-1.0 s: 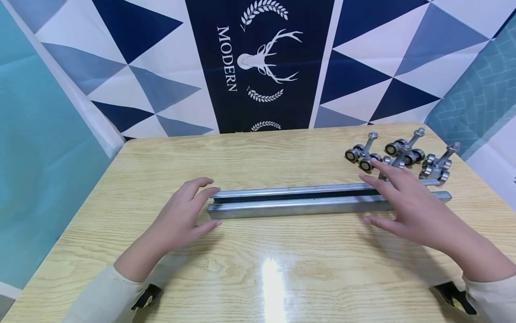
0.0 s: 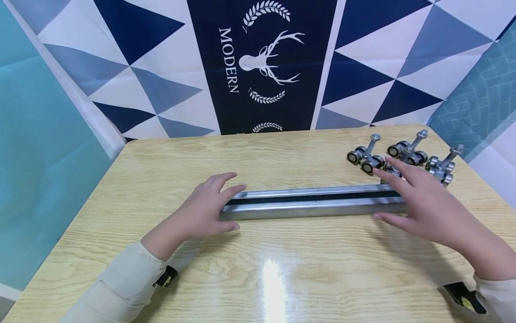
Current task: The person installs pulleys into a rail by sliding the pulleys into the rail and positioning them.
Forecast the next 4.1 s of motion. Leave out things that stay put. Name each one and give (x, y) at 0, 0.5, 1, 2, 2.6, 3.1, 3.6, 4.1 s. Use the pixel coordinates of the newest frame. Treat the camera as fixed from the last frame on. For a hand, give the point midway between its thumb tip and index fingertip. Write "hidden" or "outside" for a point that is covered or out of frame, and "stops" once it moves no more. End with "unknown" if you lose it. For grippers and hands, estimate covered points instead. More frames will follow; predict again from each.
right hand: (382, 194) (389, 191) (399, 188) (418, 174) (412, 161) (412, 155) stops

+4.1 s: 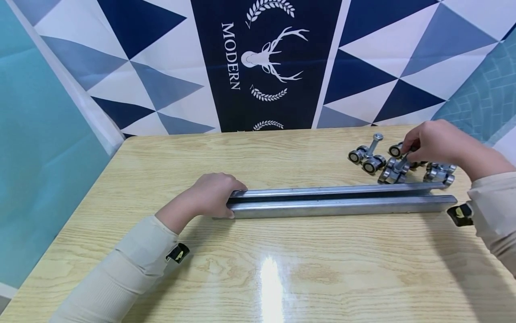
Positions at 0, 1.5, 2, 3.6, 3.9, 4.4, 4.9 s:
metal four-wheel pulley with bolt stem: (397, 168) (436, 165) (454, 173) hidden (465, 190) (455, 191) (448, 192)
right hand: (413, 156) (459, 146) (480, 151) unknown

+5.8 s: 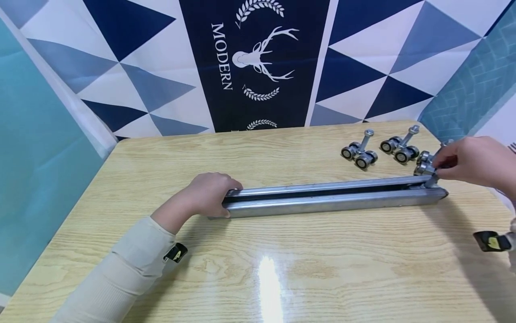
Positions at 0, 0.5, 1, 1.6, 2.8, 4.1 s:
metal four-wheel pulley with bolt stem: (428, 184) (420, 184) (414, 184) (408, 185) (398, 187) (380, 187)
right hand: (443, 172) (432, 173) (427, 175) (421, 176) (412, 177) (393, 178)

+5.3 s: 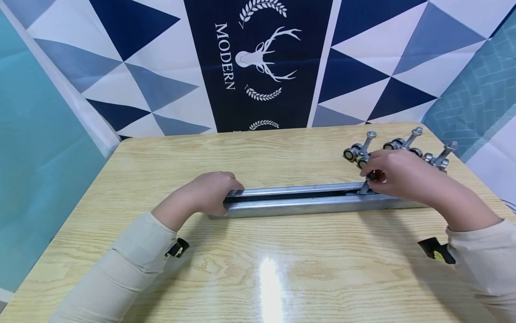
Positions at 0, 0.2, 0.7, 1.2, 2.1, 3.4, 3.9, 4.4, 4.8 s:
metal four-wheel pulley with bolt stem: (364, 189) (360, 189) (352, 190) (346, 190) (339, 191) (327, 192) (323, 192) (318, 193) (314, 193)
right hand: (374, 181) (371, 181) (361, 182) (355, 183) (349, 183) (335, 184) (331, 184) (326, 186) (322, 185)

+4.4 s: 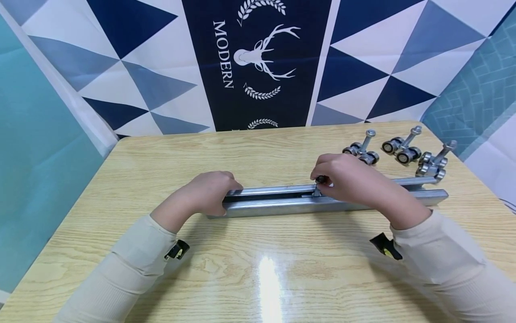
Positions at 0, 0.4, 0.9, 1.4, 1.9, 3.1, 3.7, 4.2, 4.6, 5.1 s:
metal four-wheel pulley with bolt stem: (317, 192) (313, 192) (309, 193) (304, 193) (298, 194) (288, 194) (284, 195) (280, 195) (276, 196) (272, 196)
right hand: (325, 185) (321, 185) (316, 184) (311, 186) (305, 185) (294, 187) (288, 188) (284, 189) (282, 189) (277, 188)

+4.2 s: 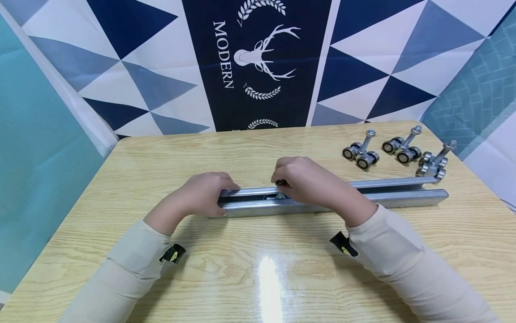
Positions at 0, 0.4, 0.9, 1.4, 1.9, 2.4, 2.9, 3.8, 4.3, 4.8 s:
metal four-wheel pulley with bolt stem: (281, 195) (276, 196) (272, 196) (267, 196) (262, 196) (256, 197) (251, 197) (243, 198) (238, 198) (233, 198)
left hand: (240, 200) (237, 201) (232, 202) (229, 202) (230, 203) (228, 203) (223, 202) (218, 202) stops
right hand: (285, 189) (282, 189) (277, 188) (271, 188) (265, 188) (259, 188) (253, 187) (245, 188) (239, 188) (235, 189)

